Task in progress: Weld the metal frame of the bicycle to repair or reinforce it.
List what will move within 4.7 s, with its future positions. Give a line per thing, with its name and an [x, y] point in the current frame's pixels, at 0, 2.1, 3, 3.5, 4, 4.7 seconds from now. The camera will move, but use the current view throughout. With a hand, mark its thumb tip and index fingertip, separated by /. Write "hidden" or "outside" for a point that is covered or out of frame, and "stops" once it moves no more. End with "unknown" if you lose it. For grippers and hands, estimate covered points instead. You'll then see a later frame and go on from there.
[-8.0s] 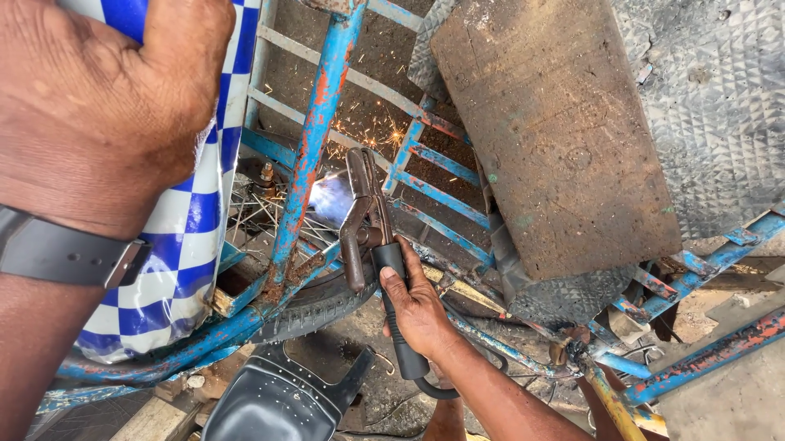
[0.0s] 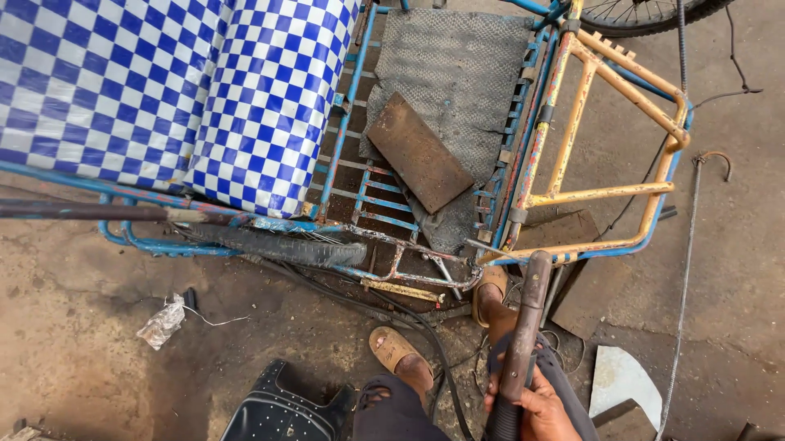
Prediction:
welding electrode holder with black grip: [515, 361] outside outside outside outside outside
right hand: [510, 385]/[503, 357] outside outside outside outside outside

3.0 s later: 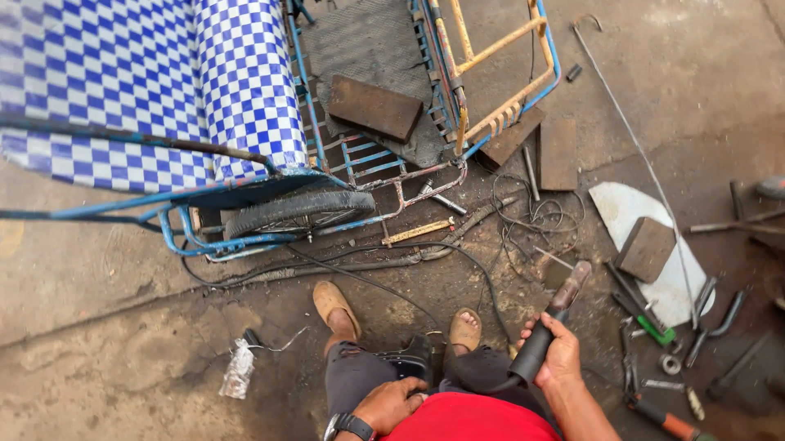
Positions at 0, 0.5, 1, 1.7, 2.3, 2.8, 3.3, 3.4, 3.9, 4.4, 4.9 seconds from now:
welding electrode holder with black grip: [552, 318] [456, 268] [443, 279] [435, 320] [450, 333] [471, 337] [445, 297] [438, 294] [425, 286] [415, 276] [415, 271]
right hand: [542, 315]/[538, 318] [448, 270]/[446, 266] [433, 296]/[431, 283] [439, 319]/[442, 302] [444, 326]/[454, 321] [471, 336]/[477, 331] [429, 294]/[439, 294] [425, 292]/[431, 290] [423, 291]/[419, 289] [414, 281]/[410, 280] [413, 274]/[410, 274]

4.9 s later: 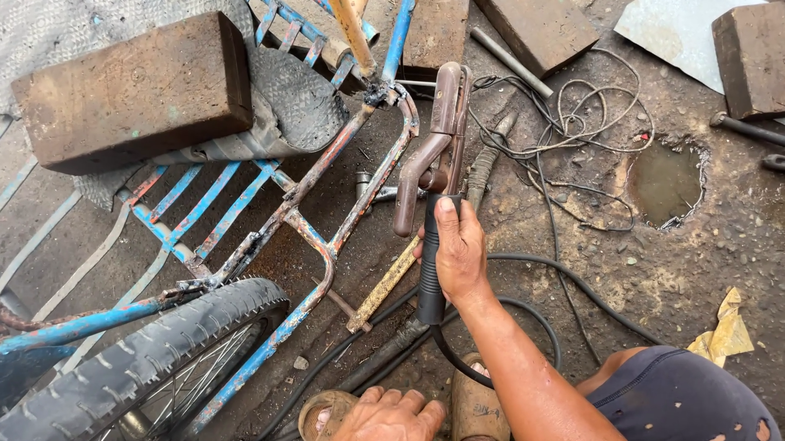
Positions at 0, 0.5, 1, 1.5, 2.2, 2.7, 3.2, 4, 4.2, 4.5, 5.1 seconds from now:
welding electrode holder with black grip: [444, 194] [480, 166] [448, 191] [445, 186] stops
left hand: [432, 437]/[431, 413] outside/[444, 427] outside/[447, 431] outside/[459, 433] outside/[462, 434] stops
right hand: [445, 201]/[436, 211] [466, 182]/[471, 188] [438, 203]/[442, 210] [435, 199]/[440, 204] stops

